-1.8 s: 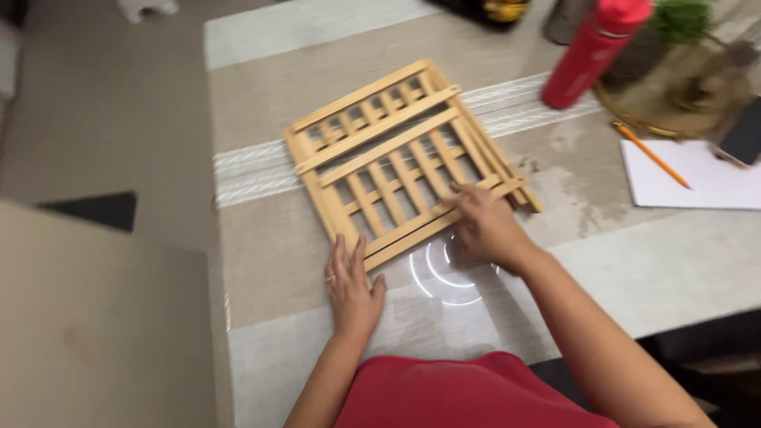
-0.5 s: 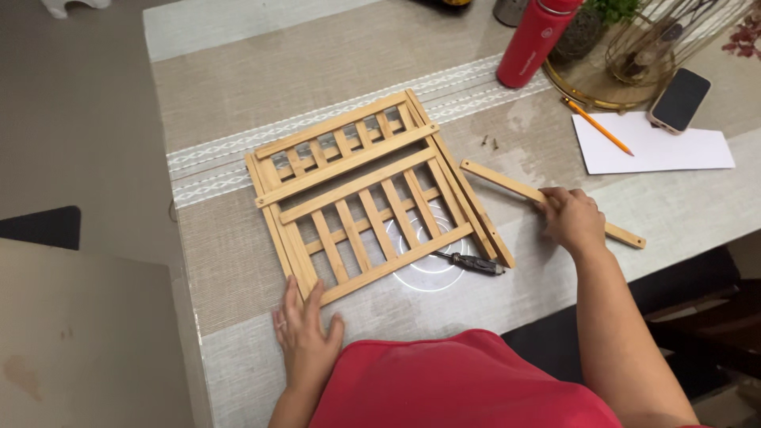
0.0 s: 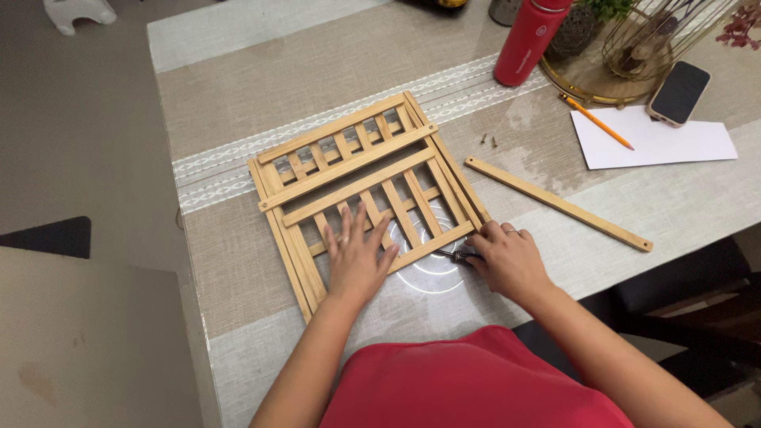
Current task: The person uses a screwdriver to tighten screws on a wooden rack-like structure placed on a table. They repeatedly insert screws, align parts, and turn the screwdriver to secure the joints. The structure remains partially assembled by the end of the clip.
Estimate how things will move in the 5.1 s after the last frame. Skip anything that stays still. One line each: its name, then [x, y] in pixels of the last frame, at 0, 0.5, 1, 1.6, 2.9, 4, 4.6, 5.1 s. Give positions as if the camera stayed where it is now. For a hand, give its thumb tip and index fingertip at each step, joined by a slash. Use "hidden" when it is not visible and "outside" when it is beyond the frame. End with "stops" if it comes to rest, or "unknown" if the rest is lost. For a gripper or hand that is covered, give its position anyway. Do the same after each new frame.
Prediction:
slatted wooden rack: [363, 202] [368, 201] [371, 216] [366, 216] stops
black-handled screwdriver: [464, 256] [482, 248] [468, 139] [459, 134] [439, 135] stops
left hand: [398, 246]/[387, 218] [399, 186]/[384, 158] [396, 198]/[389, 178] [394, 199]/[387, 178] stops
right hand: [471, 260]/[475, 244] [479, 265]/[485, 254] [461, 147]/[469, 140] [458, 142]/[467, 142] [444, 143]/[463, 132] [420, 105]/[432, 122] [432, 108]/[439, 125] [437, 131]/[447, 128]

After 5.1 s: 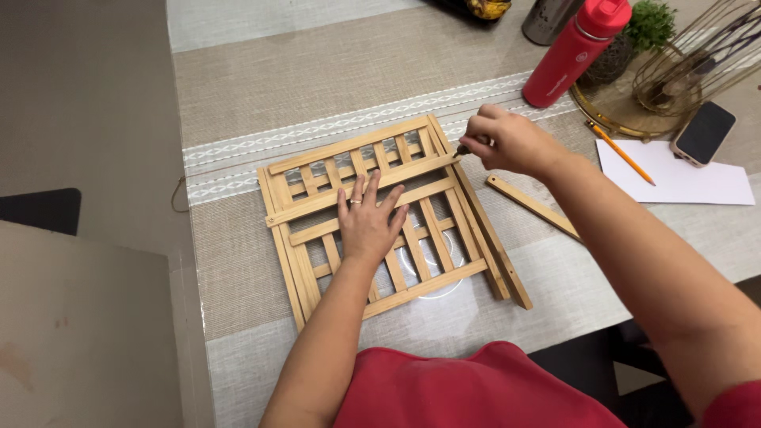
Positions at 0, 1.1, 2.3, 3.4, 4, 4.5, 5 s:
slatted wooden rack: [377, 222] [375, 238] [370, 241] [373, 238] stops
black-handled screwdriver: [466, 147] [466, 163] [460, 168] [471, 160] [476, 158] [475, 159] [468, 169]
left hand: [407, 208]/[400, 188] [400, 223]/[392, 207] [400, 225]/[391, 209] [475, 245]/[464, 207] [474, 292]/[486, 274] [477, 288]/[485, 275] [481, 279]/[487, 278]
right hand: [462, 142]/[472, 141] [462, 150]/[473, 147] [458, 161]/[453, 155] [468, 149]/[478, 140] [470, 149]/[477, 144] [468, 153]/[476, 145] [469, 168]/[464, 158]

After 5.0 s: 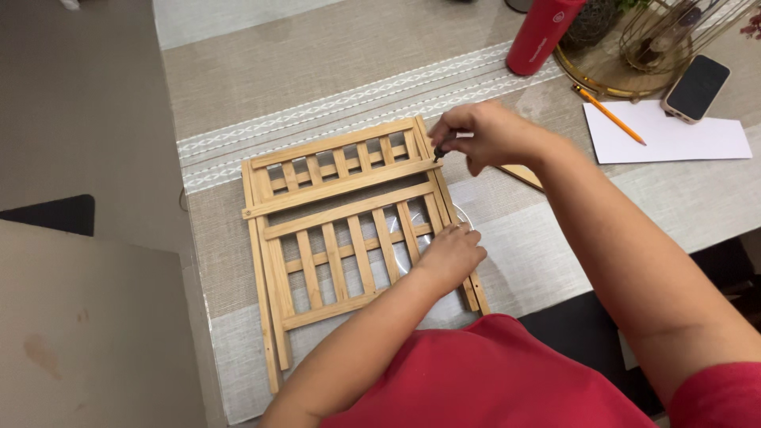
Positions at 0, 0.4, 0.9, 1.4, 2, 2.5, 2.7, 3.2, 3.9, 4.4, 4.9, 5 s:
black-handled screwdriver: [441, 150] [438, 136] [441, 131] [442, 136] [437, 144] [437, 143] [437, 136] [439, 137] stops
left hand: [468, 261]/[475, 259] [419, 151]/[416, 119] [456, 150]/[445, 134] [456, 152]/[440, 132] [455, 157]/[448, 136] [449, 155]/[443, 132] [452, 152]/[434, 133] [424, 177]/[416, 155] [425, 178]/[418, 156] [426, 178]/[419, 156] [425, 177]/[418, 156] [432, 170]/[423, 143]
right hand: [442, 149]/[437, 139] [442, 135]/[432, 119] [446, 130]/[454, 127] [447, 135]/[445, 128] [445, 139]/[438, 136] [457, 140]/[440, 133] [438, 125]/[450, 124] [437, 122]/[433, 119] [446, 129]/[442, 120] [447, 140]/[442, 128] [452, 137]/[442, 122] [450, 141]/[440, 130]

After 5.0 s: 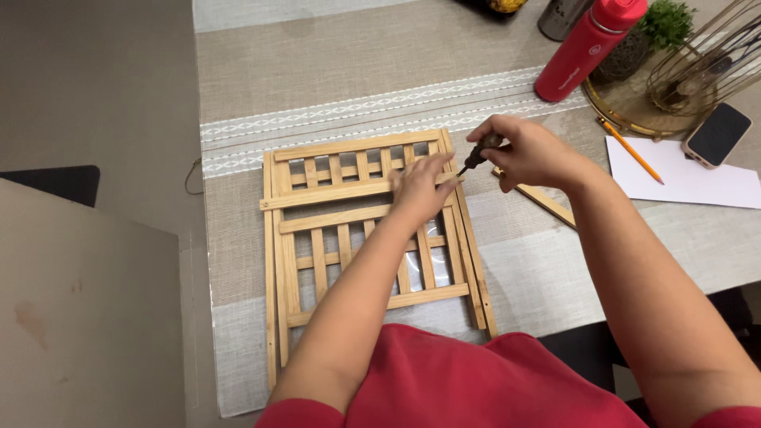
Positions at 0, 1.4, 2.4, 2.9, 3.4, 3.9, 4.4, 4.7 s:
left hand: [459, 182]/[452, 153] [482, 160]/[477, 143] [483, 168]/[476, 140] [485, 170]/[477, 142] [478, 163]/[471, 143] [480, 170]/[474, 140] [475, 170]/[456, 154] [478, 168]/[470, 144]

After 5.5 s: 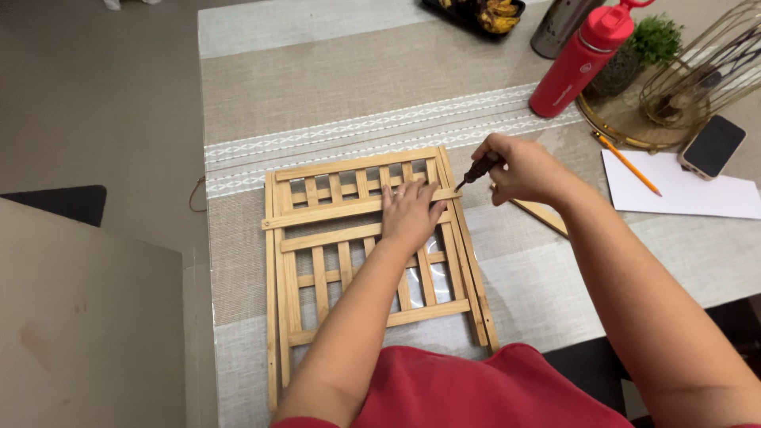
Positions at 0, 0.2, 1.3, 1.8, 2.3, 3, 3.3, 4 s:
left hand: [446, 203]/[436, 180] [443, 203]/[436, 183] [445, 202]/[437, 184] [445, 202]/[437, 183] [445, 202]/[438, 184] [445, 205]/[437, 186] [444, 205]/[436, 186] [477, 176]/[466, 154]
right hand: [490, 173]/[479, 157] [477, 163]/[489, 159] [484, 177]/[472, 157] [475, 166]/[472, 155] [465, 174]/[464, 154] [478, 175]/[462, 158] [465, 157]/[477, 148] [480, 167]/[474, 134]

